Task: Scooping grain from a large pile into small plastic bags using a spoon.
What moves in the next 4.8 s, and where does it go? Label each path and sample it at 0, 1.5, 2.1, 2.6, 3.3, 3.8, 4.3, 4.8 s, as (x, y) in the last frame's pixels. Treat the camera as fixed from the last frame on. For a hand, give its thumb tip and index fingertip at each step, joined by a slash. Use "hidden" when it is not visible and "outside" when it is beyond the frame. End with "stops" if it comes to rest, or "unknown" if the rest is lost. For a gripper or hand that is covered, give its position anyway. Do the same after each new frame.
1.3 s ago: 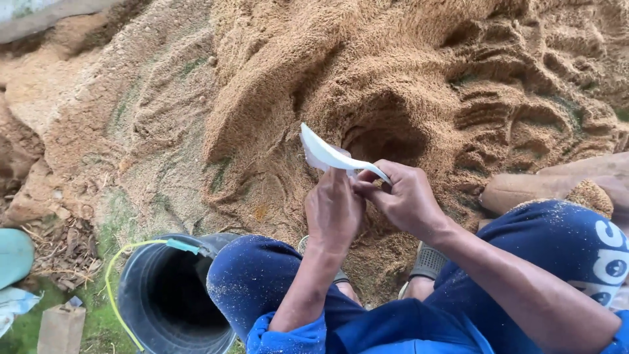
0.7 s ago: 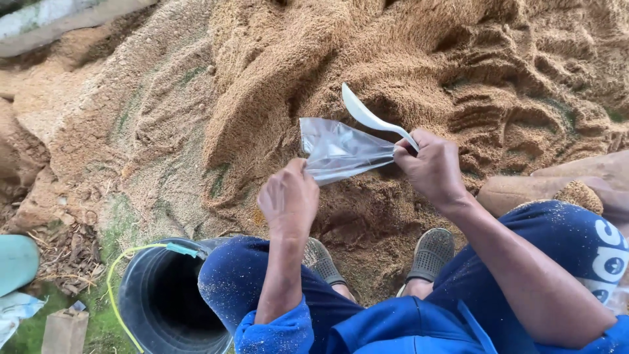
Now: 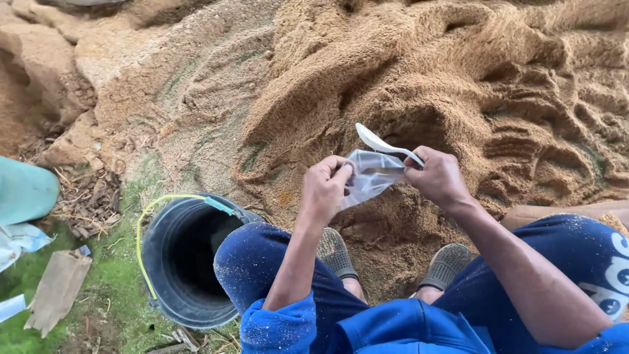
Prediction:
white plastic spoon: (385, 147) (385, 164) (382, 164) (384, 171) (382, 164) (392, 143) (367, 233) (383, 186)
small clear plastic bag: (371, 177) (378, 186) (382, 196) (381, 190) (384, 195) (363, 172) (341, 143) (321, 145)
left hand: (351, 170)/(358, 173) (343, 180)/(344, 184) (348, 189)/(346, 193) (344, 183)/(346, 186) (358, 193)/(356, 196) (334, 169)/(338, 173) (302, 141)/(308, 138) (281, 142)/(289, 140)
right hand: (403, 173)/(405, 169) (405, 189)/(403, 169) (404, 185)/(401, 178) (407, 196)/(402, 182) (404, 182)/(402, 181) (411, 152)/(412, 169) (381, 238)/(386, 237) (394, 191)/(397, 190)

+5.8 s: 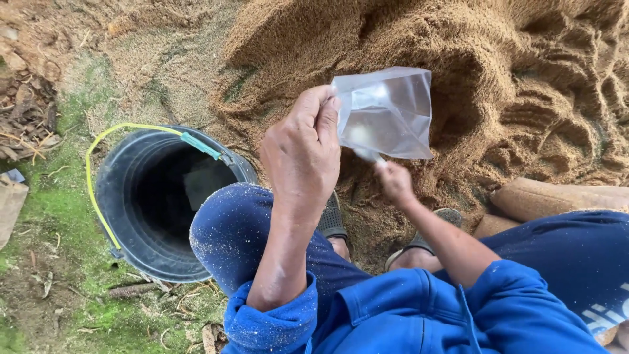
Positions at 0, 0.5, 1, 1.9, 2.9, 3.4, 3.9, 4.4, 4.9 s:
white plastic spoon: (369, 152) (383, 177) (396, 200) hidden hidden (421, 141) (425, 198) (433, 152) (432, 150)
small clear plastic bag: (384, 113) (382, 121) (402, 140) (398, 150) (395, 164) (401, 158) (387, 205) (397, 187) (382, 208)
left hand: (331, 100)/(329, 91) (336, 104)/(338, 99) (358, 120)/(362, 117) (354, 130)/(362, 133) (362, 133)/(366, 116) (368, 144)/(371, 122) (371, 182)/(375, 175) (379, 179)/(384, 172) (369, 180)/(368, 181)
right hand: (378, 166)/(376, 175) (375, 154)/(379, 158) (405, 199)/(414, 198) (408, 185)/(414, 180) (408, 158)/(410, 163) (425, 146)/(433, 156) (442, 195)/(449, 190) (449, 150)/(469, 157) (444, 159)/(447, 165)

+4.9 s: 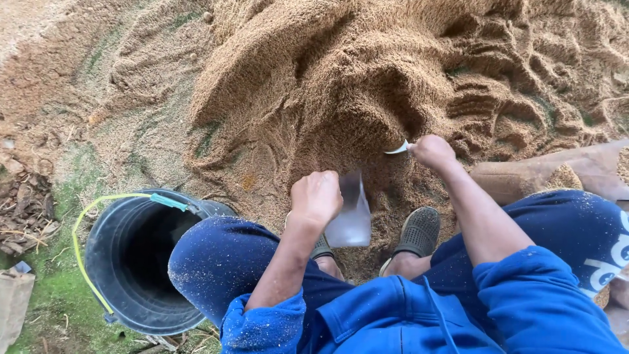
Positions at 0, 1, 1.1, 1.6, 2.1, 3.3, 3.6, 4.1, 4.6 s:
small clear plastic bag: (349, 214) (345, 234) (346, 238) (344, 231) (362, 209) (354, 200) (350, 195) (363, 184) (363, 177)
left hand: (330, 191)/(331, 192) (336, 209)/(336, 210) (341, 214)/(342, 214) (327, 207)/(327, 209) (361, 216)/(363, 219) (347, 188)/(326, 178) (325, 190)/(323, 187) (328, 185)/(328, 194) (331, 182)/(331, 186)
right hand: (412, 154)/(417, 158) (396, 155)/(393, 157) (394, 156)/(392, 157) (393, 154)/(390, 153) (389, 153)/(393, 148) (370, 176)/(364, 173) (379, 175)/(364, 167) (392, 142)/(396, 144) (397, 156)/(394, 155)

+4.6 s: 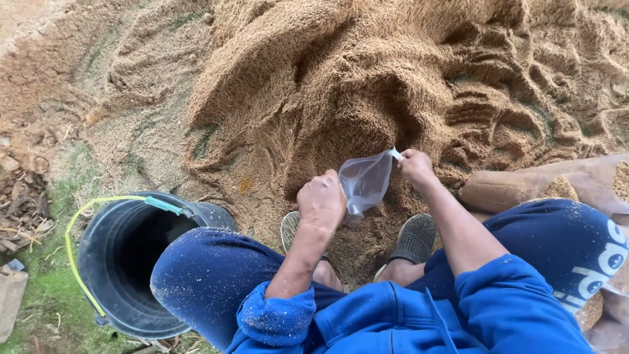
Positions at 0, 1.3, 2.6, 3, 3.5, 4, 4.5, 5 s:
white plastic spoon: (395, 154) (392, 179) (373, 226) (369, 214) (374, 211) (367, 215) (417, 137) (389, 137)
small clear plastic bag: (365, 183) (367, 184) (359, 208) (365, 217) (373, 202) (361, 191) (368, 189) (371, 192)
left hand: (332, 187)/(332, 191) (344, 175)/(341, 183) (334, 183)/(333, 185) (354, 184)/(348, 188) (352, 189)/(347, 193) (324, 186)/(325, 188) (343, 180)/(332, 193) (336, 182)/(334, 188)
right hand: (399, 161)/(396, 160) (420, 171)/(416, 173) (398, 209)/(395, 211) (394, 210)/(385, 213) (402, 202)/(393, 202) (403, 201)/(400, 203) (469, 140)/(463, 144) (399, 143)/(396, 139)

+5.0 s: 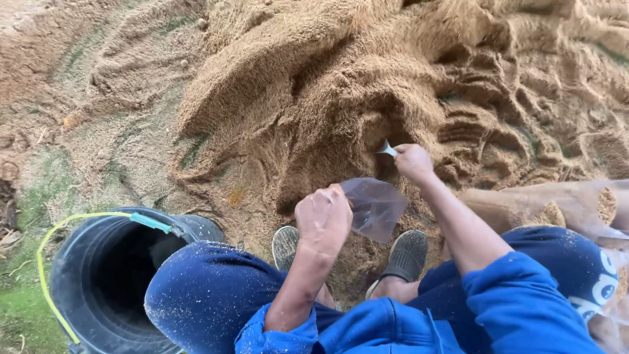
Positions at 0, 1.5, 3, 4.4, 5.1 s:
white plastic spoon: (388, 149) (398, 186) (402, 152) (379, 181) (381, 198)
small clear plastic bag: (372, 206) (367, 212) (367, 201) (367, 199) (357, 212)
left hand: (338, 195)/(334, 201) (334, 181)/(333, 187) (338, 184)/(334, 191) (339, 174)/(336, 180) (331, 214)/(321, 216)
right hand: (395, 154)/(391, 150) (436, 199)/(424, 191) (411, 169)/(410, 159) (413, 191)/(409, 190) (413, 197)/(415, 203)

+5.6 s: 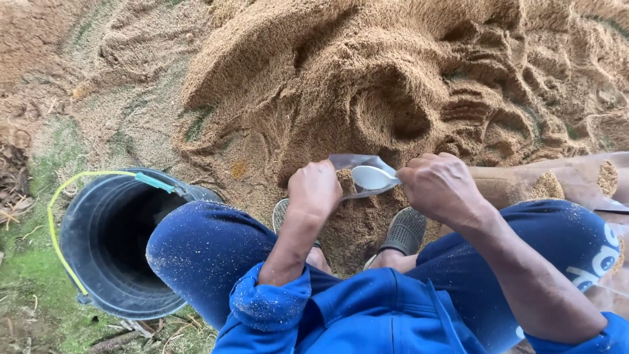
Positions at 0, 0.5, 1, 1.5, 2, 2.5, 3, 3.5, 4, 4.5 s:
white plastic spoon: (379, 178) (434, 113) (388, 140) (383, 128) (409, 121) (398, 155) (415, 112) (395, 139) (378, 131) (404, 114)
small clear plastic bag: (358, 176) (354, 173) (363, 164) (355, 171) (364, 169) stops
left hand: (328, 184)/(325, 185) (330, 180)/(320, 176) (323, 174)/(326, 175) (328, 179)/(325, 181) (337, 171)/(335, 173) (337, 174)/(335, 175) (331, 177)/(330, 174) (330, 179)/(331, 183) (331, 177)/(333, 181) (332, 171)/(335, 167)
right hand: (404, 176)/(411, 186) (471, 123)/(464, 126) (396, 152)/(393, 147) (395, 142)/(392, 137) (434, 134)/(429, 127) (427, 164)/(424, 161) (448, 129)/(441, 124) (408, 151)/(402, 147) (392, 152)/(388, 139) (431, 136)/(426, 121)

